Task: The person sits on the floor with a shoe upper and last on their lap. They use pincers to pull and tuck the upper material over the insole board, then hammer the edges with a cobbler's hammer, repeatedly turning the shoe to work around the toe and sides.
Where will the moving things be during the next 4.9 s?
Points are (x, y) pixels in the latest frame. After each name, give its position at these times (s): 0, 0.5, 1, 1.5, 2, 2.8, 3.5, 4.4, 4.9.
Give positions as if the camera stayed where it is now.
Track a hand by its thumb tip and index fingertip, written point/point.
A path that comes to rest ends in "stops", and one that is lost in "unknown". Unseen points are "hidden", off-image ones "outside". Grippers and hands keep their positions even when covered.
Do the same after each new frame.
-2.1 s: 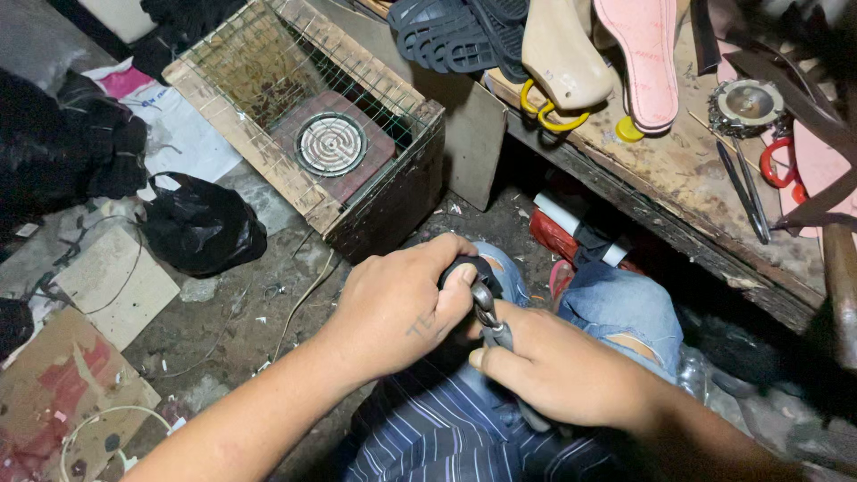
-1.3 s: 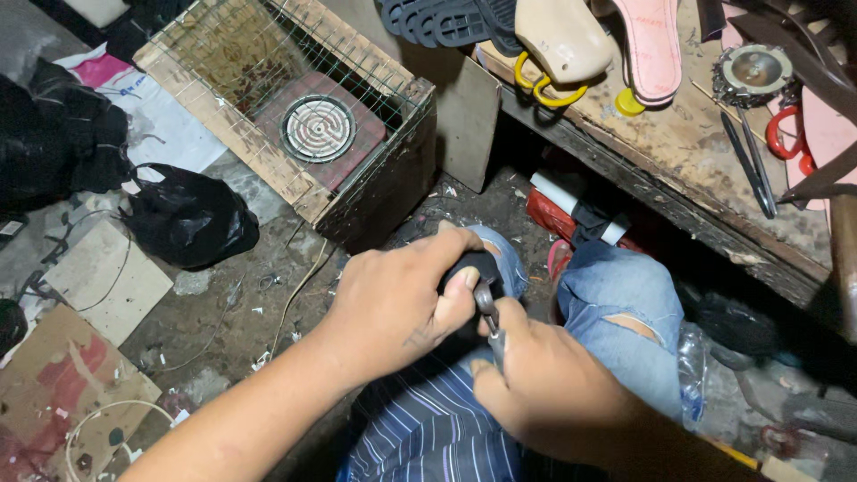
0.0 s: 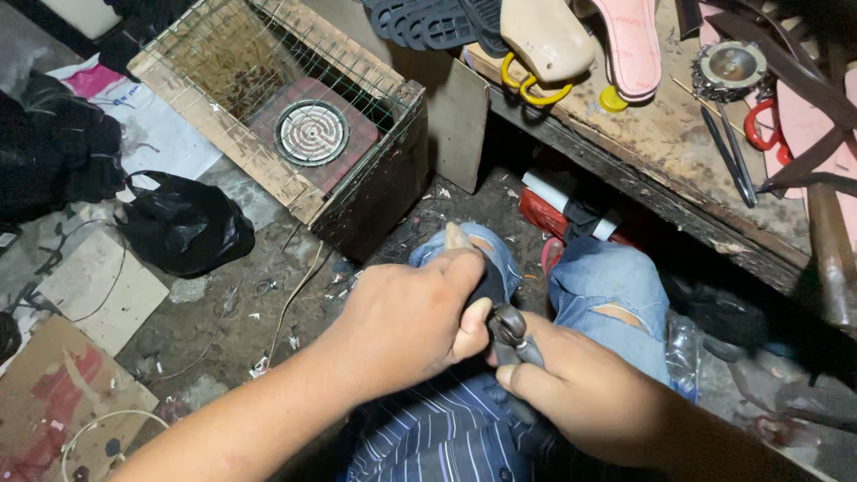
black shoe upper on a last: (482, 278) (493, 237) (526, 253) (515, 279) (514, 266) (538, 254) (567, 267) (536, 273) (539, 267)
grey-handled pincers: (516, 351) (514, 289) (506, 295) (512, 335) (566, 310) (597, 274) (578, 324) (526, 330) (524, 309)
left hand: (482, 311)/(462, 279) (489, 250)/(480, 222) (495, 251)/(498, 232) (490, 273)/(492, 253) (476, 246)/(474, 232) (518, 249)/(507, 231) (555, 303)/(545, 270) (507, 289)/(507, 259) (511, 286)/(510, 256)
right hand: (507, 379)/(483, 352) (504, 294)/(518, 278) (506, 327)/(505, 312) (513, 335)/(487, 327) (538, 332)/(536, 304) (562, 289)/(572, 265) (573, 343)/(565, 322) (523, 347)/(510, 336) (516, 332)/(531, 307)

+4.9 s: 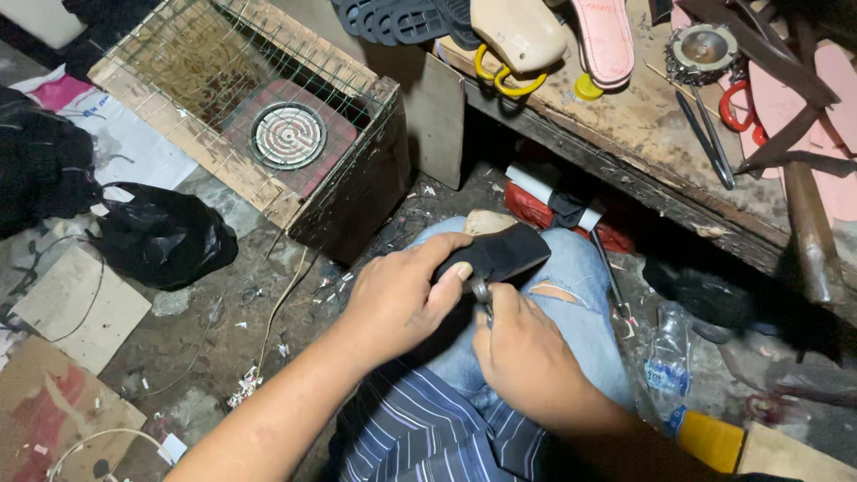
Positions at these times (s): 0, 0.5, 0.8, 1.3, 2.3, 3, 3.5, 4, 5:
black shoe upper on a last: (493, 253) (499, 268) (479, 259) (476, 263) (481, 258) (485, 246) (517, 277) (542, 215) (582, 262)
grey-handled pincers: (483, 300) (491, 310) (467, 293) (478, 298) (468, 333) (492, 329) (710, 176) (673, 118) (673, 118)
cobbler's hammer with wooden handle: (806, 212) (806, 212) (806, 212) (806, 212) (806, 212) (806, 212) (806, 212) (822, 117) (689, 298)
left hand: (463, 275)/(464, 243) (466, 291)/(474, 261) (444, 278)/(448, 246) (447, 286)/(446, 250) (447, 278)/(434, 263) (451, 272)/(419, 265) (509, 259)/(481, 239) (537, 121)/(554, 144) (638, 167)/(644, 202)
right hand: (475, 324)/(490, 297) (492, 341)/(499, 322) (473, 321)/(487, 306) (463, 324)/(485, 327) (454, 324)/(438, 325) (495, 344)/(500, 316) (699, 183)/(728, 140) (761, 133)/(794, 111) (665, 318)/(674, 336)

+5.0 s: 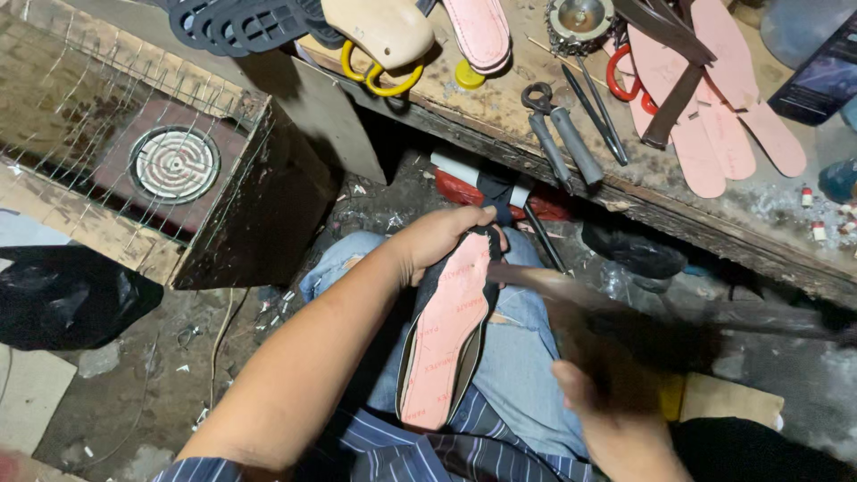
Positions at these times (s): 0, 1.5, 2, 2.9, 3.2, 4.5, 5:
black shoe upper on a last: (449, 325) (344, 361) (52, 449) (227, 394) (177, 411) (237, 375) outside
cobbler's hammer with wooden handle: (589, 321) (644, 272) (418, 382) (328, 434) (108, 481) (245, 399) (683, 214)
left hand: (496, 206)/(510, 244) (362, 300)/(377, 256) outside/(131, 375) (183, 376)/(189, 350) (140, 390)/(144, 366) (162, 363)/(160, 333) outside
right hand: (556, 362)/(570, 375) (600, 330)/(608, 296) (432, 467)/(462, 346) outside/(293, 481) outside/(210, 452) (301, 450)/(334, 427) (644, 264)/(716, 241)

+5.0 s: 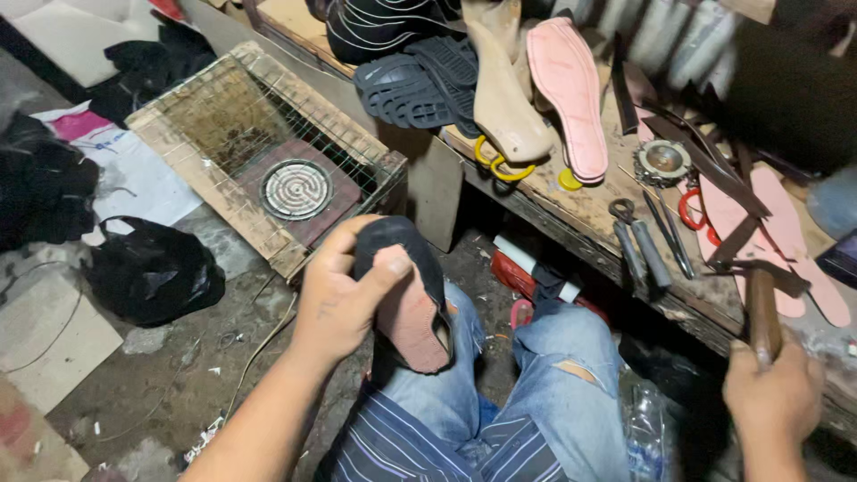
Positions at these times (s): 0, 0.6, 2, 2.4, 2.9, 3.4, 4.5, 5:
black shoe upper on a last: (406, 295) (446, 293) (474, 355) (480, 374) (469, 353) (463, 379) (489, 388) (458, 304)
left hand: (400, 260)/(394, 229) (439, 255)/(434, 236) (453, 330)/(487, 308) (475, 368)/(497, 344) (469, 335)/(463, 326) (476, 345)/(484, 280) (513, 386)/(525, 301) (465, 345)/(470, 254)
right hand: (731, 335)/(780, 329) (551, 332)/(558, 303) (503, 352)/(515, 282) (528, 337)/(517, 298) (506, 347)/(501, 319) (501, 332)/(490, 322) (537, 327)/(538, 323) (664, 234)/(682, 226)

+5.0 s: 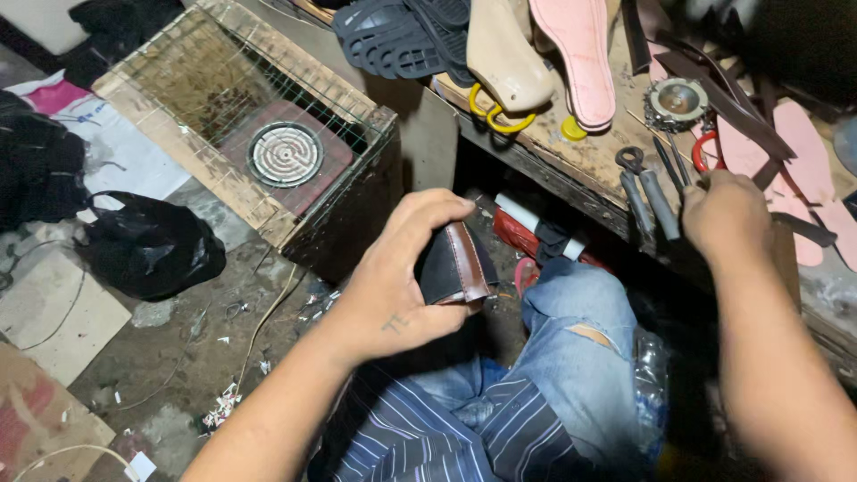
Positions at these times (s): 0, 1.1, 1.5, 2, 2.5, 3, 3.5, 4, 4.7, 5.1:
black shoe upper on a last: (455, 265) (432, 235) (428, 235) (436, 235) (454, 272) (448, 278) (487, 284) (483, 244) (458, 191) (464, 191)
grey-handled pincers: (645, 194) (645, 194) (645, 194) (645, 194) (645, 194) (645, 194) (645, 194) (645, 194) (645, 194) (665, 149)
thin metal awl tool: (680, 163) (478, 299) (484, 305) (493, 299) (516, 299) (493, 308) (504, 318) (484, 267) (668, 107) (673, 170)
left hand: (466, 308)/(466, 209) (451, 264)/(427, 171) (449, 269)/(425, 175) (458, 271)/(428, 175) (461, 308)/(459, 219) (457, 312)/(443, 221) (494, 317)/(493, 229) (492, 271)/(482, 194) (478, 217)/(471, 160) (485, 218)/(479, 159)
right hand: (680, 179)/(700, 170) (498, 334)/(481, 321) (503, 332)/(482, 325) (502, 332)/(481, 310) (536, 340)/(503, 331) (511, 369)/(489, 335) (519, 360)/(498, 341) (482, 323)/(476, 287) (670, 143)/(679, 122) (654, 156)/(664, 150)

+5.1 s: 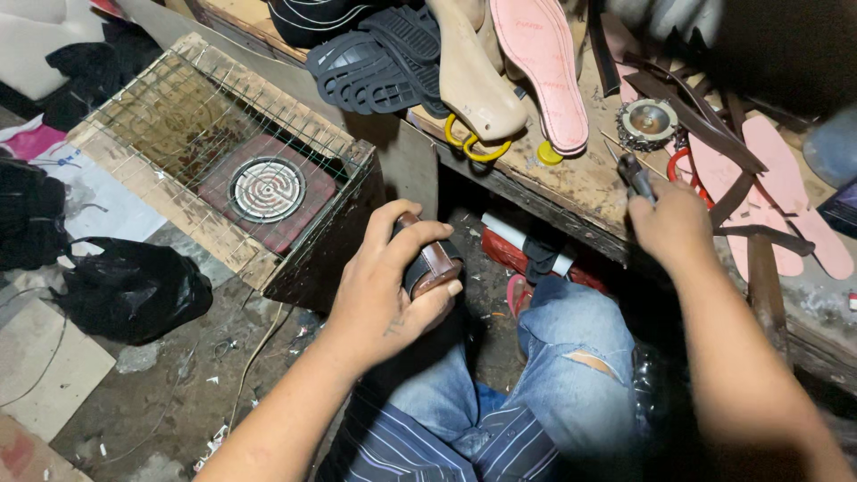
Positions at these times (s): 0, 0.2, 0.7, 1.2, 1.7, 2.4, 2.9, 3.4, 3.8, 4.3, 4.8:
black shoe upper on a last: (428, 264) (442, 280) (443, 334) (490, 392) (501, 393) (453, 277) (480, 280) (512, 303) (503, 312) (456, 294) (441, 324)
grey-handled pincers: (639, 182) (662, 172) (528, 414) (549, 451) (590, 457) (496, 296) (529, 321) (556, 345) (565, 365) (494, 328) (503, 398)
left hand: (453, 289)/(441, 231) (465, 311)/(459, 255) (456, 360)/(456, 302) (499, 419)/(514, 372) (542, 431)/(551, 400) (469, 285)/(470, 232) (490, 315)/(493, 241) (514, 342)/(539, 266) (513, 370)/(543, 303) (463, 321)/(479, 258) (454, 345)/(460, 295)
right hand: (627, 195)/(636, 187) (660, 181)/(670, 168) (527, 453)/(494, 395) outside/(537, 478) outside (475, 301)/(503, 283) (522, 340)/(520, 312) (550, 375)/(552, 344) (554, 395)/(569, 364) (466, 334)/(491, 306) (494, 398)/(465, 379)

